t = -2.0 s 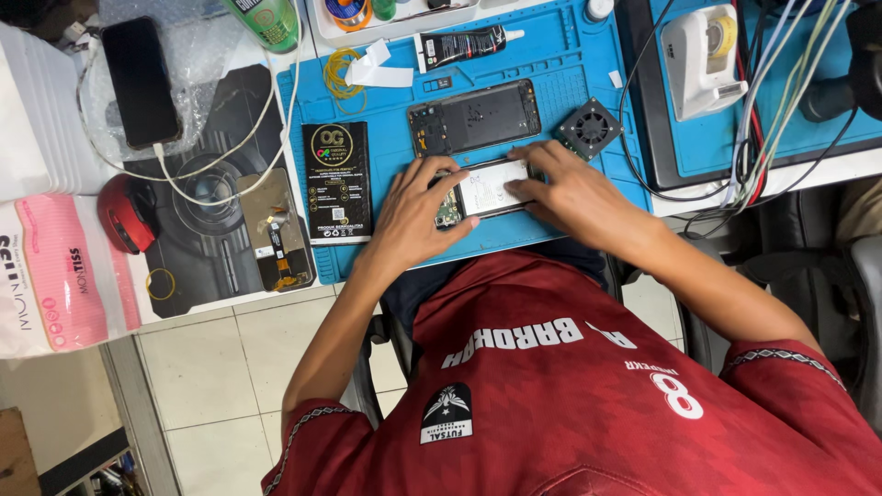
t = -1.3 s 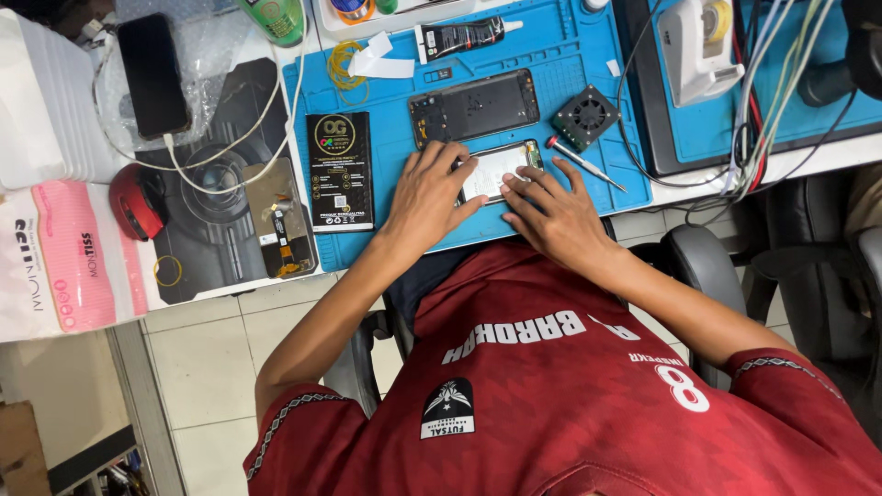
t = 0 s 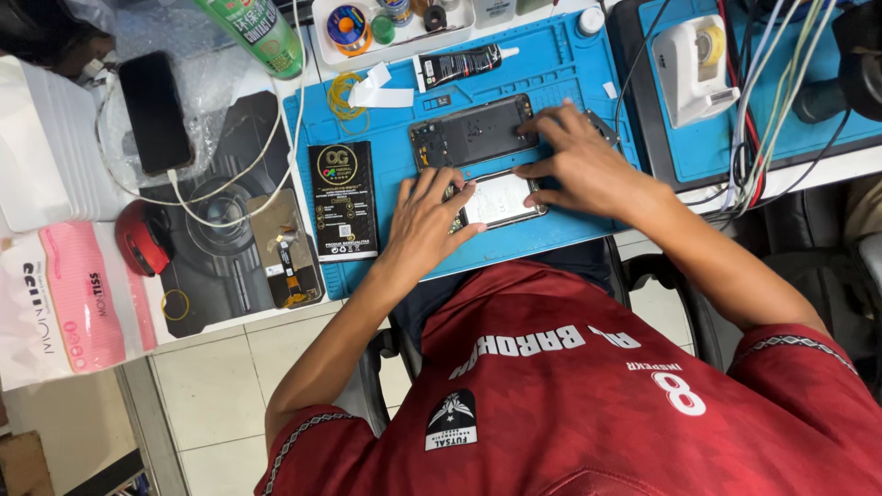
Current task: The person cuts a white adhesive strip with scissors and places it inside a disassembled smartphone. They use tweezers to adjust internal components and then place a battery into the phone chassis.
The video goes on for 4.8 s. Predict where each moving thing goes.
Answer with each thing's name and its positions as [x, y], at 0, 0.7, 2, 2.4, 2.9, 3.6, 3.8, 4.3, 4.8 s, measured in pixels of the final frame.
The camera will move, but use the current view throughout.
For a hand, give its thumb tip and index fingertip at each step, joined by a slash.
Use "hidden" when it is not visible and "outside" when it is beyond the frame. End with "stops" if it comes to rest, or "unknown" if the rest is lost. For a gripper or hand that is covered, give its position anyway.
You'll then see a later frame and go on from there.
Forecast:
left hand: [484, 231]/[471, 185] [484, 232]/[482, 161] [483, 231]/[470, 184] [483, 223]/[449, 152] [483, 226]/[466, 185] [484, 230]/[471, 169] [472, 232]/[459, 190] [462, 228]/[449, 200] [452, 233]/[448, 219]
right hand: [533, 208]/[518, 177] [537, 207]/[524, 169] [506, 220]/[491, 180] [485, 231]/[476, 184] [485, 224]/[481, 175] [503, 220]/[512, 200] [511, 197]/[510, 182] [508, 201]/[514, 188] [522, 222]/[530, 192]

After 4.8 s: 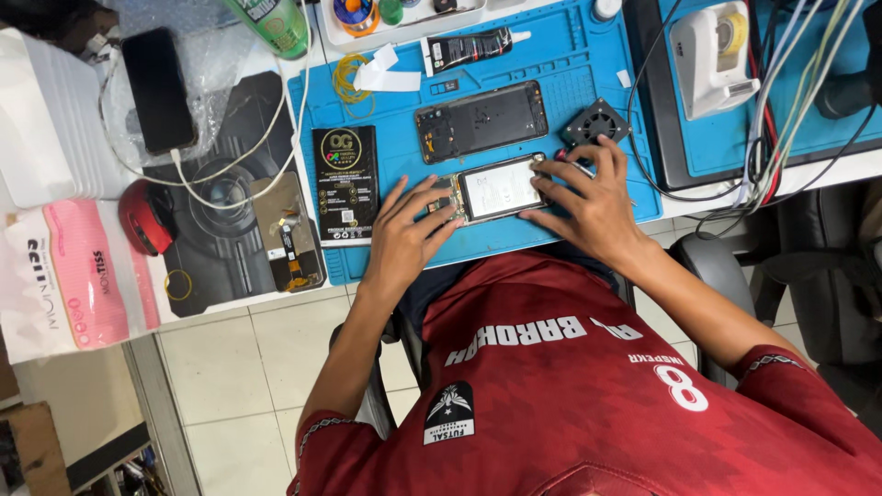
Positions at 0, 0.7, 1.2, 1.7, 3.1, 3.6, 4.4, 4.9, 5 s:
left hand: [457, 223]/[453, 210] [460, 230]/[453, 214] [459, 230]/[454, 218] [456, 236]/[451, 214] [456, 216]/[452, 189] [481, 222]/[468, 187] [443, 163]/[421, 88] [436, 169]/[417, 87] [437, 168]/[419, 89]
right hand: [528, 214]/[537, 183] [524, 217]/[533, 190] [526, 220]/[536, 193] [524, 217]/[535, 191] [523, 221]/[536, 191] [521, 223]/[530, 178] [513, 113]/[516, 102] [438, 148]/[457, 136] [439, 150]/[460, 139]

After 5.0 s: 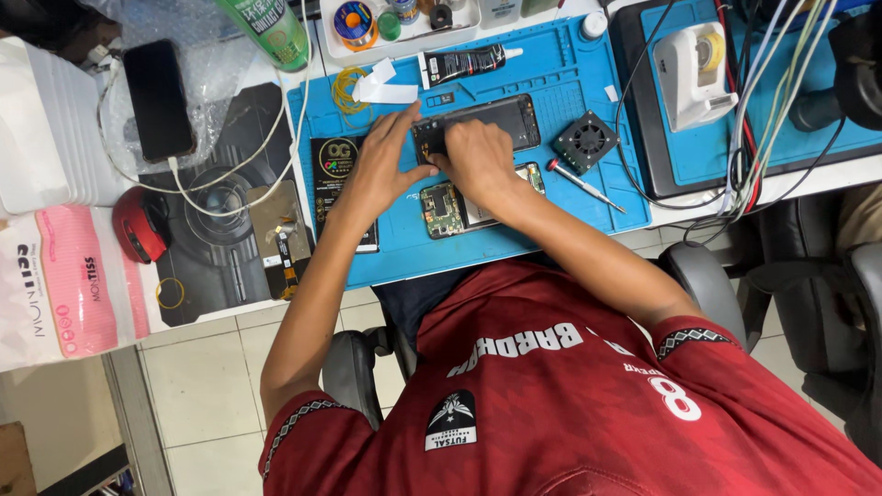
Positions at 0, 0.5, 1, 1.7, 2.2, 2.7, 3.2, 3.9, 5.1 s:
black plastic motherboard cover: [430, 139] [436, 140] [430, 189] [437, 208] stops
left hand: [435, 176]/[417, 100] [438, 177]/[416, 103] [416, 229]/[419, 158] [434, 247]/[429, 171] [433, 243]/[433, 178] [433, 243]/[429, 179] [433, 243]/[432, 186] [434, 240]/[431, 206] [452, 233]/[441, 183]
right hand: [437, 160]/[457, 149] [443, 142]/[451, 114] [449, 193]/[448, 186] [453, 222]/[439, 194] [454, 235]/[435, 196] [459, 241]/[439, 206] [462, 244]/[440, 204] [463, 250]/[459, 221] [579, 196]/[560, 162]

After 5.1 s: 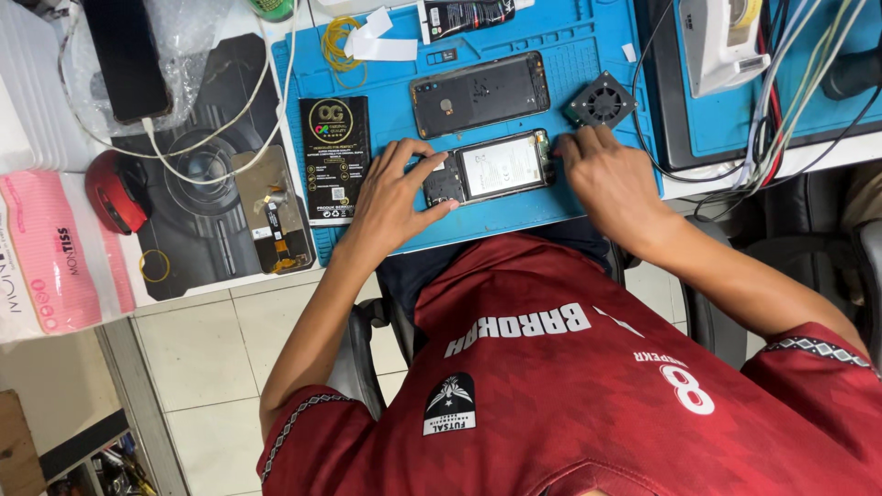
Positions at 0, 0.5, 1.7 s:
red-capped precision screwdriver: [593, 157] [620, 104] [606, 68]
left hand: [454, 209]/[442, 155] [479, 174]/[476, 138] [530, 111]/[543, 44]
right hand: [588, 168]/[569, 132] [616, 86]/[614, 61] [578, 78]/[580, 23]

